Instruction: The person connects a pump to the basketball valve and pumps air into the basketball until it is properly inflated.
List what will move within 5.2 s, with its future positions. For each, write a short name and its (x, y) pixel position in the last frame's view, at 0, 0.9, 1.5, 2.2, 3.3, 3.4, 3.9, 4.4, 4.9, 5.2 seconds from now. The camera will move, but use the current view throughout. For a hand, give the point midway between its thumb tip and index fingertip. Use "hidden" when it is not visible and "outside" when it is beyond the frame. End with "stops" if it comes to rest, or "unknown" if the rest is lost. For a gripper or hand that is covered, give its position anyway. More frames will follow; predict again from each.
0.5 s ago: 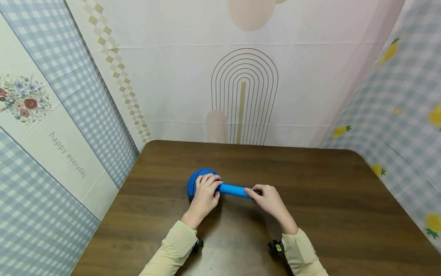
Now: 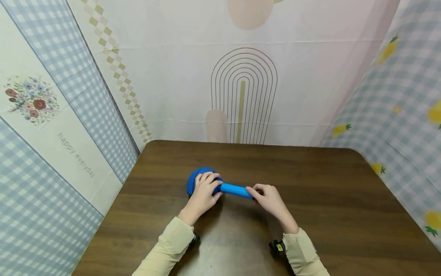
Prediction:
small blue basketball: (203, 184) (203, 184) (209, 179) (212, 179) (211, 182) (211, 182) (212, 184) (214, 184) (217, 187) (216, 188)
blue hand pump with black handle: (238, 191) (239, 190) (242, 188) (239, 186) (251, 192) (251, 193) (252, 196) (253, 197) stops
left hand: (224, 188) (222, 187) (228, 181) (221, 178) (221, 183) (221, 183) (221, 186) (229, 186) (232, 190) (232, 190)
right hand: (250, 193) (251, 192) (243, 189) (229, 184) (230, 188) (231, 188) (232, 192) stops

